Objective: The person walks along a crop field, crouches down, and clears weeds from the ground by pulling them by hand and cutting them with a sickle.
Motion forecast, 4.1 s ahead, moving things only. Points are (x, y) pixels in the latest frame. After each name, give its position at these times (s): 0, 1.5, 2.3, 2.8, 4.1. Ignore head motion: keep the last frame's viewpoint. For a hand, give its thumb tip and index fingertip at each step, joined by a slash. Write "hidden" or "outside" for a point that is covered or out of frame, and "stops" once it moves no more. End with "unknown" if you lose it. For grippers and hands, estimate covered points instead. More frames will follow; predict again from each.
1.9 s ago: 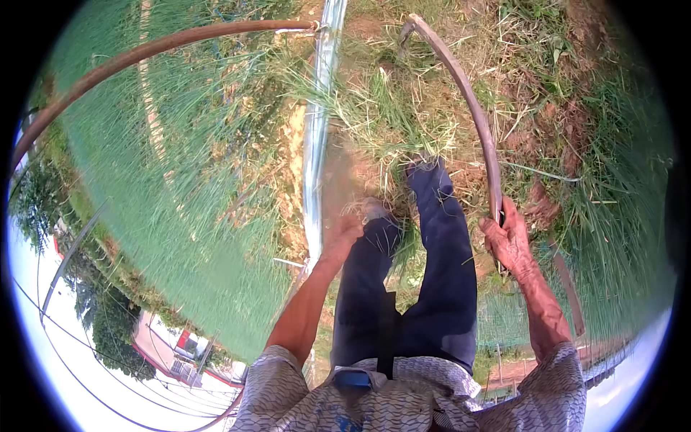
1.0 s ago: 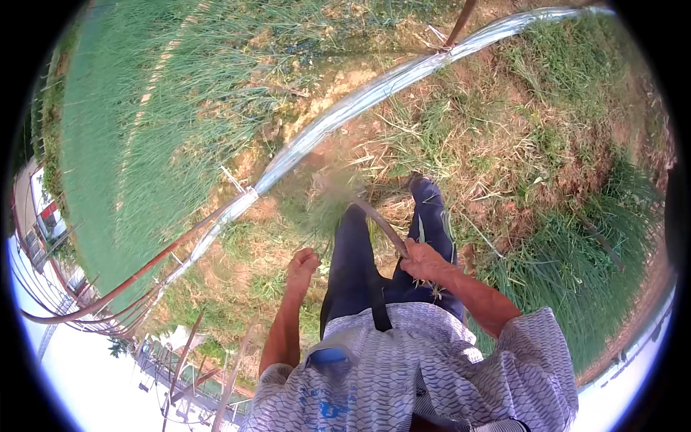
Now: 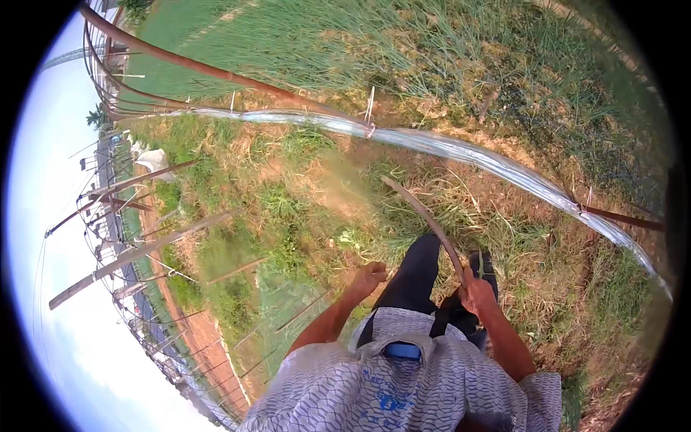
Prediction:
sickle with wooden handle: (432, 221) (570, 271) (538, 299) hidden hidden
left hand: (383, 276)/(383, 273) (398, 302)/(398, 302) (385, 279)/(387, 283) (384, 275)/(384, 277) (462, 253)/(459, 250)
right hand: (458, 296)/(461, 283) (543, 323)/(547, 326) (530, 297)/(533, 300) (531, 310)/(534, 312) (481, 386)/(480, 387)

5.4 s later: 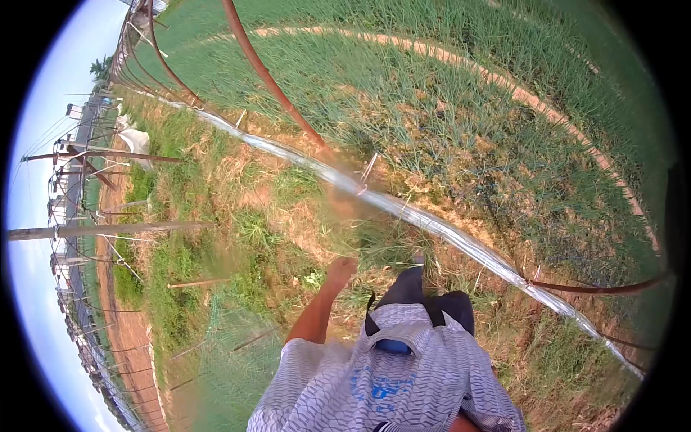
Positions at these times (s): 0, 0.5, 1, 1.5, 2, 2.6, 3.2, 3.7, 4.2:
sickle with wooden handle: hidden (513, 281) (484, 294) (320, 210) (278, 187) (224, 169) (224, 160) (208, 149) (203, 141)
left hand: (354, 264)/(353, 264) (367, 330)/(369, 331) (347, 328)/(351, 329) (294, 312)/(296, 313) (272, 326)/(274, 324) (208, 272)/(211, 271) (204, 252)/(209, 252) (188, 241)/(192, 243) (185, 216)/(188, 218)
right hand: (477, 363)/(482, 364) (494, 335)/(496, 338) (489, 329)/(495, 329) (343, 253)/(352, 255) (286, 206)/(285, 208) (226, 181)/(228, 181) (221, 180)/(226, 180) (212, 160)/(215, 156) (205, 160)/(210, 156)

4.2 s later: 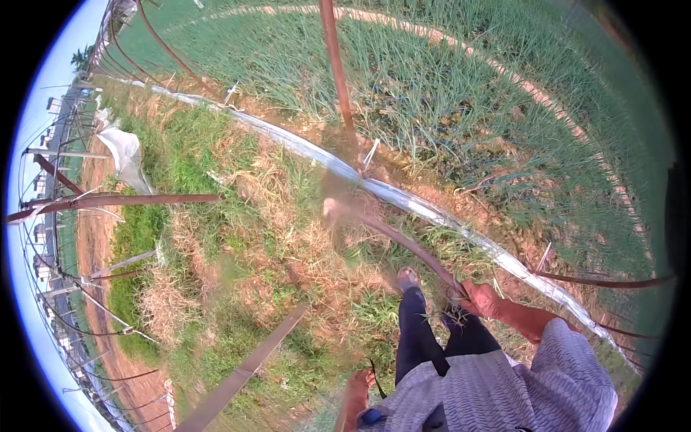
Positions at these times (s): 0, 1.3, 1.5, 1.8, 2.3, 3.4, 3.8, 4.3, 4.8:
sickle with wooden handle: (397, 237) (527, 292) (538, 279) (519, 294) (496, 356) (506, 380) (474, 384) (541, 342) (566, 360)
left hand: (368, 371)/(370, 369) (403, 331)/(404, 331) (394, 320)/(395, 321) (385, 310)/(382, 307) (394, 296)/(393, 294) (468, 306)/(463, 298) (497, 308)/(495, 303) (536, 328)/(550, 316) (512, 329)/(508, 315)
right hand: (463, 304)/(466, 292) (525, 335)/(528, 338) (523, 320)/(526, 321) (509, 331)/(511, 328) (480, 379)/(481, 378) (489, 392)/(490, 392) (457, 394)/(455, 395) (524, 365)/(524, 362) (612, 396)/(610, 387)

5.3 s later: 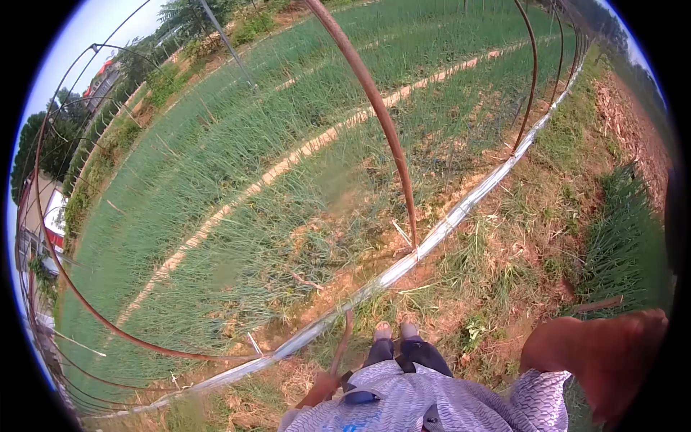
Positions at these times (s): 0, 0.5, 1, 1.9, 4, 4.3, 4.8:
sickle with wooden handle: (342, 346) (336, 345) (339, 337) (332, 347) (326, 365) (328, 361) (332, 332)
left hand: (340, 383)/(338, 383) (346, 380)/(344, 384) (349, 372)/(346, 379) (348, 377)/(348, 387) (368, 331)/(366, 330) (370, 340)/(369, 340) (338, 368)/(334, 375)

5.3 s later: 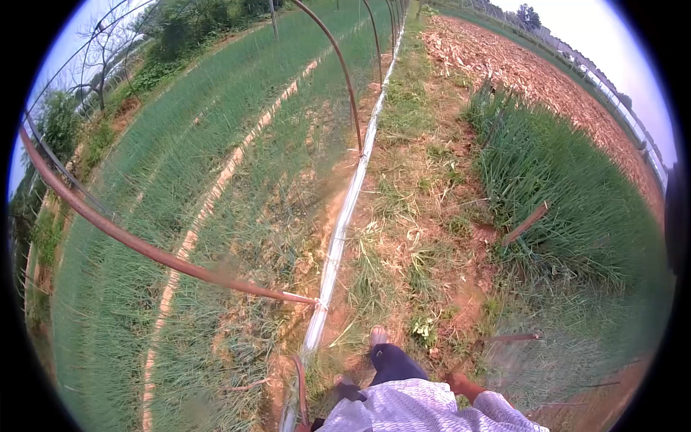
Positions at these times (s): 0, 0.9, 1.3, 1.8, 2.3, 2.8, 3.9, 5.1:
sickle with wooden handle: (302, 391) (336, 281) (343, 210) (392, 179) (419, 149) (428, 164) (432, 105) (440, 151)
left hand: (315, 411)/(314, 417) (336, 317)/(333, 321) (341, 241)/(338, 243) (371, 195)/(369, 194) (421, 151)/(424, 151) (392, 143)/(390, 143) (394, 92)/(394, 95) (414, 141)/(418, 141)
right hand: (442, 389)/(447, 389) (448, 313)/(448, 315) (453, 252)/(452, 255) (449, 250)/(449, 259) (426, 153)/(429, 156) (434, 172)/(436, 176) (435, 106)/(436, 107) (436, 152)/(433, 154)

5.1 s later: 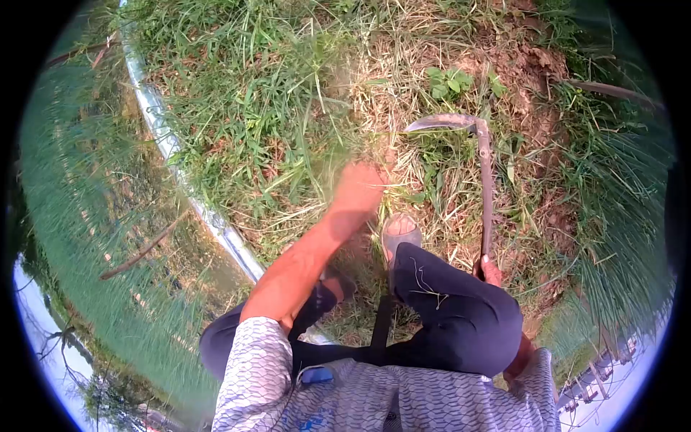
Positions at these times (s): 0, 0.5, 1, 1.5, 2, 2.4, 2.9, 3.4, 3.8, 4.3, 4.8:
sickle with wooden handle: (486, 184) (423, 162) (437, 167) (457, 205) (456, 129) (403, 108) (426, 139) (423, 130) (416, 98) (364, 88) (371, 104)
bunch of pale grass stalks: (345, 162) (334, 172) (349, 203) (351, 267) (341, 194) stops
tuft of fine green grass: hidden hidden hidden hidden (328, 94) (329, 71) (324, 139) (337, 113) stops
clump of leafy green weeds: hidden hidden hidden hidden hidden hidden (301, 48) (306, 42) (267, 42) (256, 53) (251, 64)
left hand: (373, 190)/(381, 164) (352, 162)/(338, 165) (349, 203)/(344, 177) (358, 267)/(361, 256) (361, 130)/(367, 108) (319, 84)/(316, 83) (297, 124)/(280, 125) (322, 68)/(320, 59) (282, 60)/(275, 54) (276, 67)/(271, 70) (271, 84)/(264, 85)
right hand: (485, 256)/(478, 273) (443, 228)/(443, 243) (448, 234)/(447, 246) (463, 253)/(463, 261) (455, 197)/(450, 213) (419, 161)/(418, 181) (434, 202)/(433, 217) (423, 189)/(422, 199) (423, 163)/(422, 170) (384, 138)/(386, 148) (403, 162)/(406, 165)

